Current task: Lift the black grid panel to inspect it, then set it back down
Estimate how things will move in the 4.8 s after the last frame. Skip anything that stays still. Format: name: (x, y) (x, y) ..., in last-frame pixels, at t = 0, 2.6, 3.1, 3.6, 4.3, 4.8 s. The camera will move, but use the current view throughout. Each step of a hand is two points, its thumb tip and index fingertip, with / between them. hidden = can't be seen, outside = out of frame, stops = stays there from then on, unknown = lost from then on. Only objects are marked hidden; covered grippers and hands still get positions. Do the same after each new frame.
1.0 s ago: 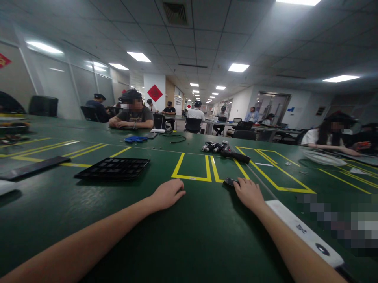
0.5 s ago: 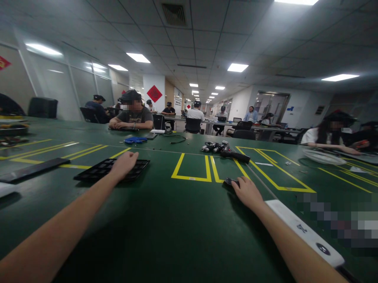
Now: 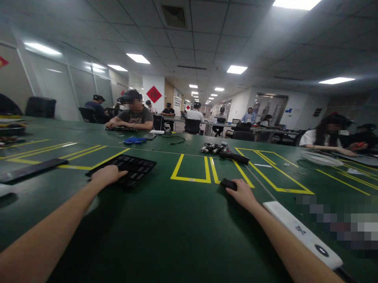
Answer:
black grid panel: hidden (201, 204) (201, 204) (202, 203) (173, 166) (124, 171)
black plastic stand piece: (230, 185) hidden hidden hidden (220, 183) (233, 184)
right hand: (228, 188)/(229, 182) (201, 207)/(200, 189) (203, 207)/(201, 190) (201, 205)/(199, 189) (218, 189)/(218, 180) (233, 185)/(239, 180)

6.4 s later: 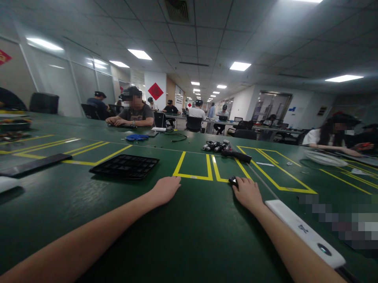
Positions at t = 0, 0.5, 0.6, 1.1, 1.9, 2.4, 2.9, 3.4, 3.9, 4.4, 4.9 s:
black grid panel: (126, 167) (129, 167) (128, 167) (186, 170) (208, 199) stops
black plastic stand piece: (234, 182) (234, 182) (234, 182) (214, 185) hidden hidden hidden hidden hidden hidden hidden
left hand: (182, 185)/(180, 187) (134, 155)/(127, 158) (134, 166)/(122, 167) (178, 172)/(175, 174) (197, 197)/(196, 189) (192, 186)/(190, 191) (190, 194)/(191, 196) (191, 194)/(196, 193) (195, 190)/(192, 193) (190, 184)/(188, 184) (198, 194)/(194, 187)
right hand: (234, 185)/(236, 180) (234, 186)/(235, 180) (234, 186)/(235, 180) (213, 190)/(211, 178) (204, 202)/(198, 193) (205, 198)/(201, 190) (204, 205)/(199, 193) (203, 204)/(198, 194) (204, 203)/(198, 192) (204, 202)/(201, 187) (206, 201)/(200, 191)

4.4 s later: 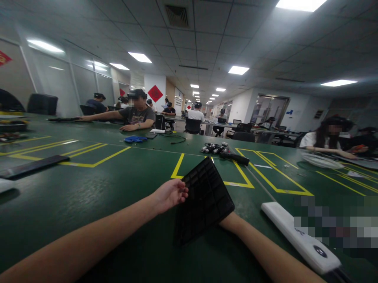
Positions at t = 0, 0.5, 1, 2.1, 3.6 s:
black grid panel: (204, 201) (206, 199) (163, 174) (162, 175) (210, 197)
left hand: (187, 185)/(186, 186) (195, 196)/(192, 189) (164, 173)/(154, 174) (195, 200)/(188, 204) (200, 201)/(197, 190)
right hand: (201, 204)/(198, 189) (204, 203)/(198, 193) (224, 189)/(224, 180) (227, 185)/(230, 176) unknown

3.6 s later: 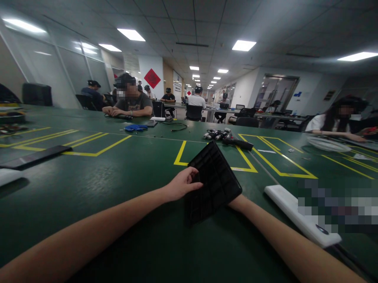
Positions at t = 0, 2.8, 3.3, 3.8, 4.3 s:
black grid panel: (213, 182) (210, 184) (204, 171) (147, 159) (146, 159)
left hand: (202, 186)/(199, 175) (199, 191)/(198, 175) (195, 175)/(190, 167) (154, 160)/(140, 160) (189, 178)/(189, 178)

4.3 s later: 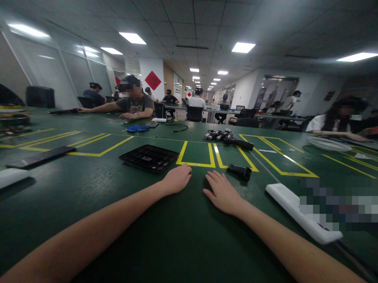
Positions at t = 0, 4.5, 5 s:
black grid panel: (150, 158) (211, 186) (211, 187)
left hand: (191, 176)/(191, 176) (190, 171)/(190, 169) (197, 188)/(195, 177)

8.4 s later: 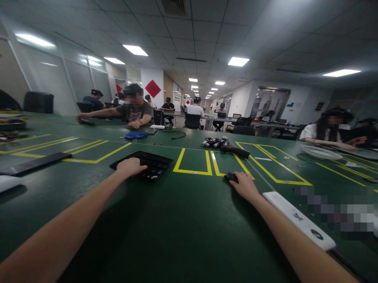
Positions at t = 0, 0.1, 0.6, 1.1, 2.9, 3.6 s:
black grid panel: hidden (157, 161) (198, 183) (208, 192) stops
black plastic stand piece: (232, 178) (227, 176) (212, 188) hidden hidden hidden
right hand: (231, 180)/(232, 173) (226, 180)/(226, 172) (206, 194)/(204, 179) (205, 197)/(201, 185) (203, 193)/(200, 180) (204, 194)/(202, 179)

